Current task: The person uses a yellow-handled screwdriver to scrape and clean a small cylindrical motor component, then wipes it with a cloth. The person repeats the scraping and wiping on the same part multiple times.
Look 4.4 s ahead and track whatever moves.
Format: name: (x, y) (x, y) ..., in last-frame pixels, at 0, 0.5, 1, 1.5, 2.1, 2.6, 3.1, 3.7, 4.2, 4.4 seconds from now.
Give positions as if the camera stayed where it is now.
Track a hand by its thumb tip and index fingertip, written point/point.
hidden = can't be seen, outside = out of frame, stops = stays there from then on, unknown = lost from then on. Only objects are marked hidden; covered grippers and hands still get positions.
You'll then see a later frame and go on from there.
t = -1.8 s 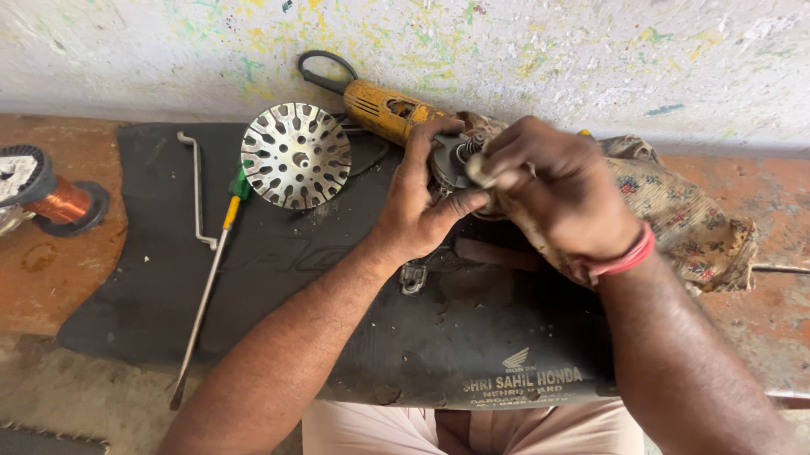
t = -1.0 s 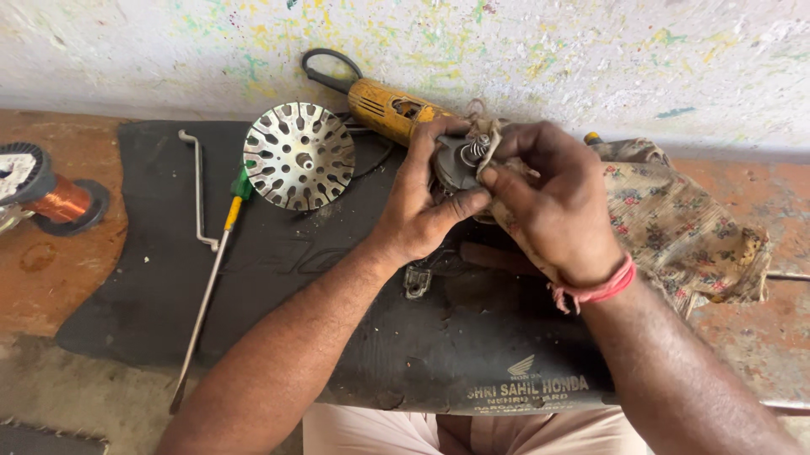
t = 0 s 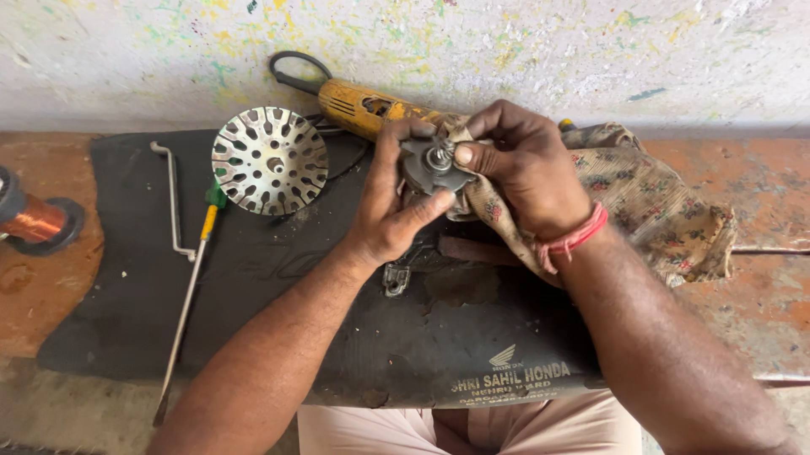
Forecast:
metal motor armature with gear shaft: (434, 167) (398, 162) (399, 169) (411, 158) (405, 150) (413, 155) (417, 160) (416, 166) (403, 157) (408, 159)
dirty floral cloth: (626, 205) (613, 206) (599, 189) (600, 211) (606, 207) (610, 208) (612, 207) (609, 211) (570, 191) (602, 201)
left hand: (447, 199)/(427, 131) (393, 169)/(402, 113) (364, 150)/(399, 108) (392, 143)/(414, 110) (381, 133)/(406, 107) (384, 137)/(413, 111) (388, 140)/(419, 117) (385, 137)/(418, 121) (432, 187)/(401, 120) (431, 188)/(416, 124)
right hand: (462, 147)/(466, 135) (479, 151)/(476, 135) (515, 115)/(518, 93) (430, 203)/(427, 118) (427, 169)/(421, 143) (430, 174)/(430, 150) (431, 177)/(427, 127) (436, 197)/(431, 118) (542, 94)/(540, 83) (466, 176)/(463, 134)

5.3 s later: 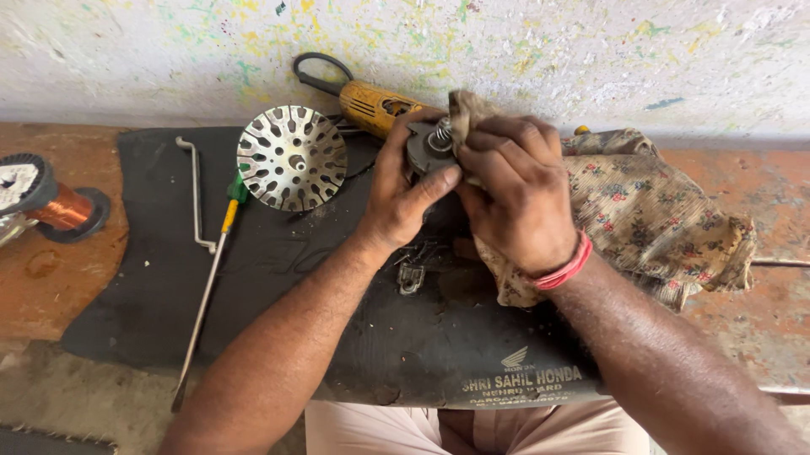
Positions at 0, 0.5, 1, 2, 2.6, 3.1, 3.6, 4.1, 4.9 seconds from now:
left hand: (453, 176)/(443, 118) (458, 181)/(445, 121) (467, 181)/(458, 123) (424, 173)/(430, 113) (420, 160)/(433, 115) (440, 167)/(447, 125) (445, 164)/(451, 126) stops
right hand: (459, 178)/(459, 146) (469, 178)/(458, 138) (473, 175)/(462, 110) (498, 164)/(493, 154) (457, 212)/(464, 142) (452, 196)/(455, 140) (450, 193)/(458, 126) (448, 188)/(454, 121) (442, 197)/(458, 121)

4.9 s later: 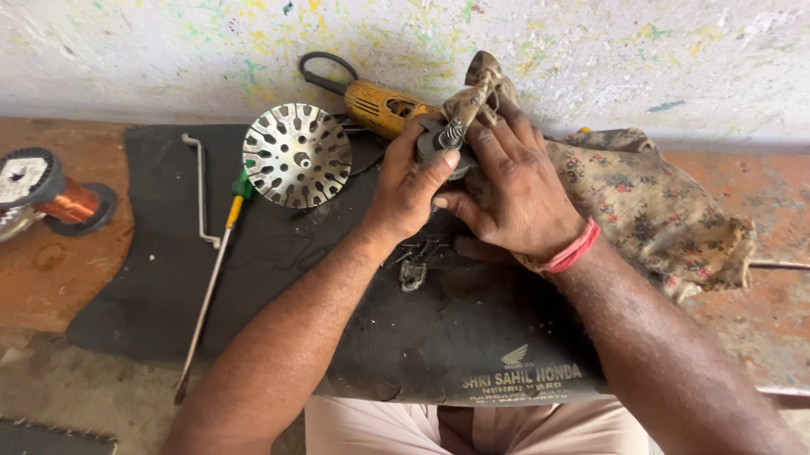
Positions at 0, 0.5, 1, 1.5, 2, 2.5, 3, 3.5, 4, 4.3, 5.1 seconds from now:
metal motor armature with gear shaft: (442, 147) (439, 154) (442, 167) (440, 144) (440, 140) (437, 141) (442, 152) (440, 169) (437, 140) (437, 139) (447, 145)
dirty floral cloth: (630, 209) (600, 185) (633, 207) (631, 211) (631, 213) (633, 206) (632, 195) (631, 207) (636, 211) stops
left hand: (445, 157)/(451, 124) (452, 191)/(428, 115) (410, 145)/(441, 101) (445, 154)/(451, 114) (450, 150)/(454, 113) (450, 154)/(450, 112) (438, 163)/(432, 112) (399, 143)/(442, 113) (446, 154)/(449, 113) (442, 155)/(445, 109) (445, 153)/(453, 111)
right hand: (444, 194)/(461, 118) (590, 92)/(593, 83) (499, 169)/(479, 132) (452, 185)/(459, 123) (452, 181)/(467, 110) (456, 176)/(478, 170) (572, 112)/(590, 103) (459, 197)/(467, 129) (462, 175)/(460, 150) (454, 181)/(453, 156) (455, 175)/(465, 131)

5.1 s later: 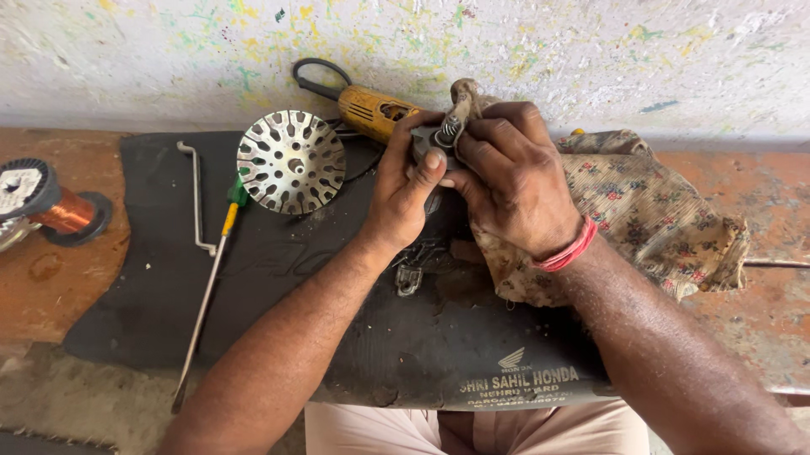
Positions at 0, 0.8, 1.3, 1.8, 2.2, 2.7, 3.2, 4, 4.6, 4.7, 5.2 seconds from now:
metal motor armature with gear shaft: (437, 149) (448, 157) (437, 148) (432, 150) (443, 161) (429, 163) (434, 177) (431, 150) (437, 151) (439, 151) (443, 163)
dirty floral cloth: (623, 215) (622, 217) (621, 212) (618, 214) (618, 216) (604, 193) (622, 207) (619, 216) (623, 217) (623, 218) (632, 214)
left hand: (435, 157)/(443, 116) (437, 157)/(449, 122) (441, 162)/(441, 119) (443, 166)/(438, 118) (428, 158)/(445, 122) (435, 198)/(430, 126) (394, 147)/(435, 132) (429, 151)/(439, 120) (430, 150)/(443, 122) (432, 150)/(446, 124) (461, 208)/(449, 130)
right hand: (445, 178)/(453, 135) (444, 192)/(467, 138) (445, 181)/(457, 150) (452, 182)/(462, 156) (438, 196)/(449, 125) (531, 116)/(544, 91) (522, 127)/(523, 121) (439, 181)/(455, 141) (439, 182)/(462, 135) (439, 186)/(460, 130) (509, 156)/(509, 112)

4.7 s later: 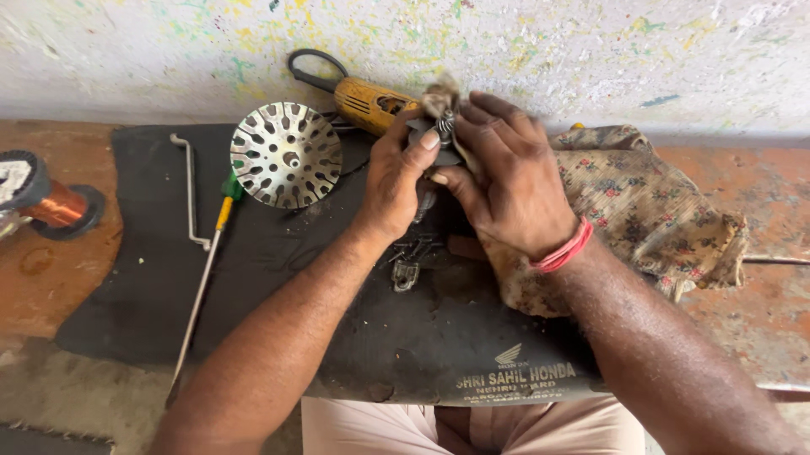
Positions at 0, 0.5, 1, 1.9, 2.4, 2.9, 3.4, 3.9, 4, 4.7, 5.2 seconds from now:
metal motor armature with gear shaft: (437, 144) (440, 158) (472, 200) (444, 179) (446, 170) (448, 170) (447, 169) (445, 170) (444, 169) (430, 191) (430, 198)
dirty floral cloth: (623, 212) (631, 209) (659, 210) (715, 211) stops
yellow-handled screwdriver with black tape: (577, 126) (577, 126) (577, 126) (577, 126) (577, 126) (577, 126) (577, 126) (577, 126) (577, 126) (586, 142) (590, 149)
left hand: (430, 143)/(444, 117) (459, 202)/(447, 122) (479, 222)/(484, 156) (437, 195)/(443, 145) (440, 186)/(430, 126) (445, 186)/(430, 128) (445, 186)/(431, 128) (445, 184)/(430, 129) (443, 185)/(430, 130) (419, 209)/(421, 168) (425, 219)/(428, 173)
right hand: (437, 179)/(458, 123) (507, 150)/(508, 104) unknown

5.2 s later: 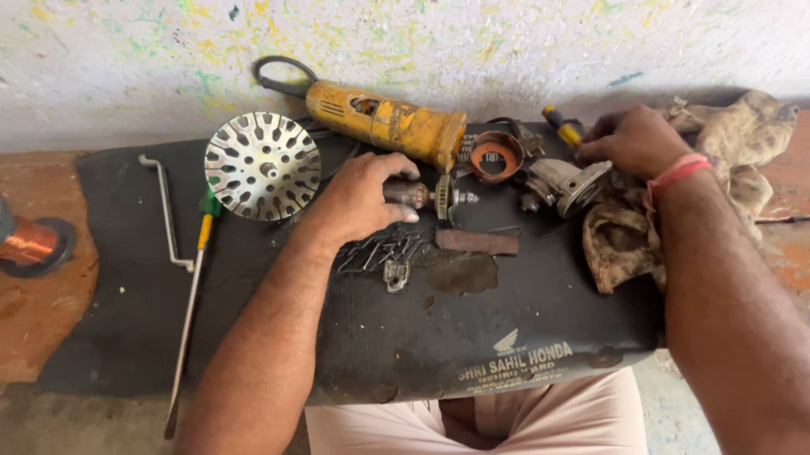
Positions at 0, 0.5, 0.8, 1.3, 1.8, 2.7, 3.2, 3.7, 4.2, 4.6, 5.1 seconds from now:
metal motor armature with gear shaft: (418, 196) (427, 196) (427, 196) (427, 196) (406, 193) (415, 162) (418, 165) (419, 164) (411, 158) (411, 161) (417, 164)
yellow-handled screwdriver with black tape: (568, 131) (642, 59) (540, 83) (555, 148) (521, 183) (534, 181) (529, 214) (540, 192) (533, 206) (518, 206) (525, 185)
left hand: (414, 217)/(412, 170) (420, 159)/(410, 134) (431, 161)/(420, 148) (427, 174)/(421, 169) (388, 214)/(385, 174) (387, 115)/(390, 111) (396, 94)/(411, 105) (398, 88)/(420, 101) stops
right hand: (588, 149)/(592, 145) (645, 64)/(644, 50) (531, 92)/(539, 73) (469, 162)/(467, 160) (442, 192)/(447, 180) (451, 175)/(463, 174) (451, 175)/(459, 168) (451, 168)/(459, 166) (449, 174)/(454, 170) (440, 168)/(449, 165) (442, 158)/(452, 158)

